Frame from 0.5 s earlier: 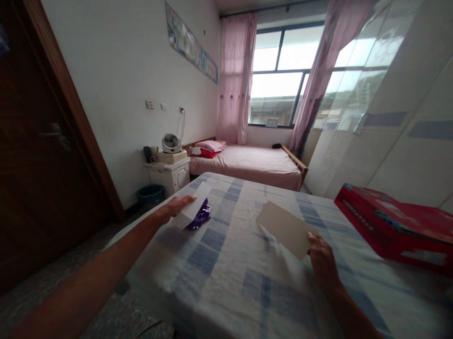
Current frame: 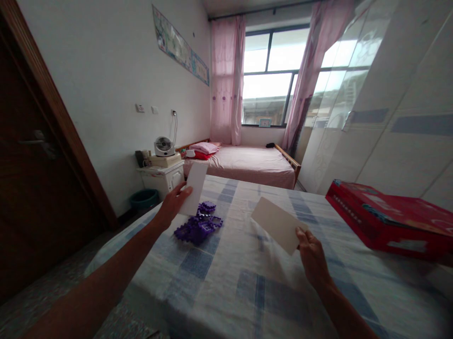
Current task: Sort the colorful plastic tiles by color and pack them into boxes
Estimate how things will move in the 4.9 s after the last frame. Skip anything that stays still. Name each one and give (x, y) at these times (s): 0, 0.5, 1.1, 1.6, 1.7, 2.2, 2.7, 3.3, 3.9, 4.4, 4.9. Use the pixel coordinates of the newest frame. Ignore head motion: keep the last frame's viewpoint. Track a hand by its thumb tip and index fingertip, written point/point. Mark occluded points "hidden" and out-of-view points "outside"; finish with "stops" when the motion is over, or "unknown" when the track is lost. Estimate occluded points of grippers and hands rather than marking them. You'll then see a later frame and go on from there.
small white box: (193, 188) (256, 229) (264, 232) (246, 201) (241, 195) (224, 187) stops
white lid with light bulb picture: (279, 224) (263, 215) (263, 220) (248, 193) (242, 188) (225, 180) stops
small white box: outside outside outside outside outside outside outside outside outside (394, 293) (270, 235)
small white printed lid: outside outside outside outside outside outside outside outside outside (404, 279) (273, 220)
left hand: (192, 189)/(191, 186) (251, 212)/(267, 217) (254, 217)/(269, 219) (244, 222)/(248, 228) (246, 224)/(249, 230) (246, 220)/(251, 222) (250, 221)/(252, 221) (251, 221)/(253, 222) (253, 222)/(255, 224) (261, 226)/(264, 232) (255, 218)/(276, 222)
right hand: (297, 228)/(290, 231) (278, 242)/(264, 224) (285, 229)/(277, 223) (255, 197)/(254, 200) (247, 191)/(247, 194) (235, 186)/(235, 188) (368, 260)/(372, 240) outside outside (414, 322)/outside (285, 252)/(304, 234)

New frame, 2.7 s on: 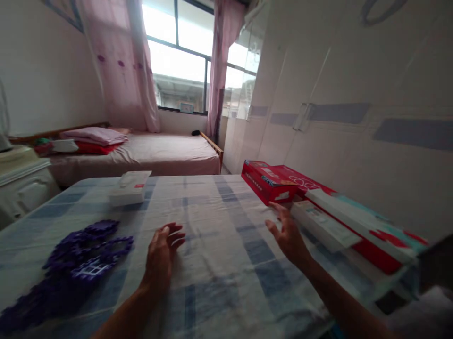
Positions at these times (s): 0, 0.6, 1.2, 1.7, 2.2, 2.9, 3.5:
small white box: (322, 231) (329, 231) (324, 229) (287, 239) (186, 250) (170, 265) (90, 245)
small white printed lid: (327, 222) (335, 223) (330, 222) (291, 228) (187, 230) (165, 216) (209, 202)
yellow plastic tiles: hidden hidden hidden hidden (226, 239) (202, 262) (121, 234)
left hand: (172, 227)/(175, 225) (173, 227)/(177, 225) (175, 228)/(180, 227) (185, 229)/(191, 233) (175, 223)/(202, 217) (173, 226)/(205, 223) (86, 221)/(123, 216)
right hand: (269, 220)/(270, 204) (328, 234)/(352, 226) (321, 232)/(345, 224) (291, 248)/(306, 230) (212, 249)/(228, 218) (182, 235)/(200, 219) (217, 216)/(226, 208)

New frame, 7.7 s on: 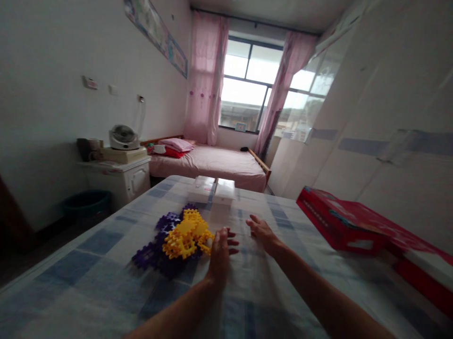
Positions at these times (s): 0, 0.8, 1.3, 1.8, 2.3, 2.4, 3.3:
red shoebox base: (421, 278) (421, 278) (381, 298) (343, 317) (307, 335) (280, 314) (297, 287)
white, teal and red shoebox lid: (432, 262) (432, 262) (398, 272) (366, 282) (335, 291) (306, 277) (355, 253)
left hand: (227, 228)/(231, 231) (229, 231)/(232, 234) (228, 231)/(232, 234) (230, 232)/(233, 234) (246, 239)/(245, 239) (241, 235)/(242, 234) (247, 242)/(246, 228)

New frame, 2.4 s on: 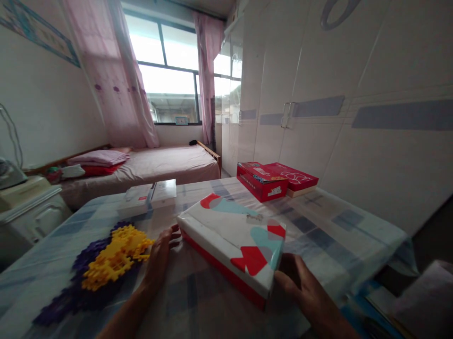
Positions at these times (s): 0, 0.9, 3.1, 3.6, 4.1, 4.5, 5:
red shoebox base: (225, 268) (231, 243) (162, 211) (138, 238) (153, 243) (221, 185) (200, 183)
white, teal and red shoebox lid: (234, 233) (241, 202) (269, 218) stops
green plastic tiles: hidden (230, 233) (146, 228) (123, 263) (138, 258) stops
left hand: (172, 228)/(181, 226) (180, 230)/(183, 219) (156, 234)/(156, 234) unknown
right hand: (276, 272)/(273, 252) (283, 233)/(280, 222) (71, 275)/(108, 256) (81, 284)/(121, 264) (174, 285)/(200, 260) (227, 205)/(236, 200) (201, 186)/(202, 186)

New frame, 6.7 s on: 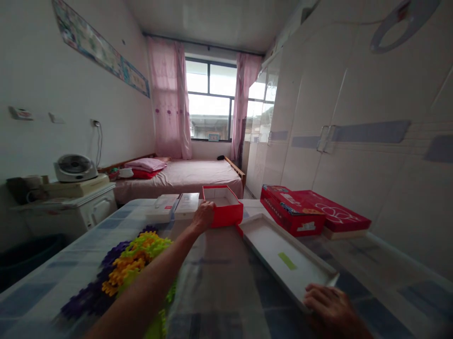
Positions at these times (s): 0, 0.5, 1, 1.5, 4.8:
red shoebox base: (222, 206) (229, 188) (226, 206) stops
white, teal and red shoebox lid: (287, 256) (241, 224) (226, 226) hidden hidden
left hand: (211, 211)/(215, 210) (212, 189)/(217, 187) (214, 210)/(218, 210) (228, 218)/(234, 206) unknown
right hand: (311, 306)/(302, 306) (234, 248)/(232, 251) (220, 268)/(215, 265) (297, 217)/(300, 209) unknown

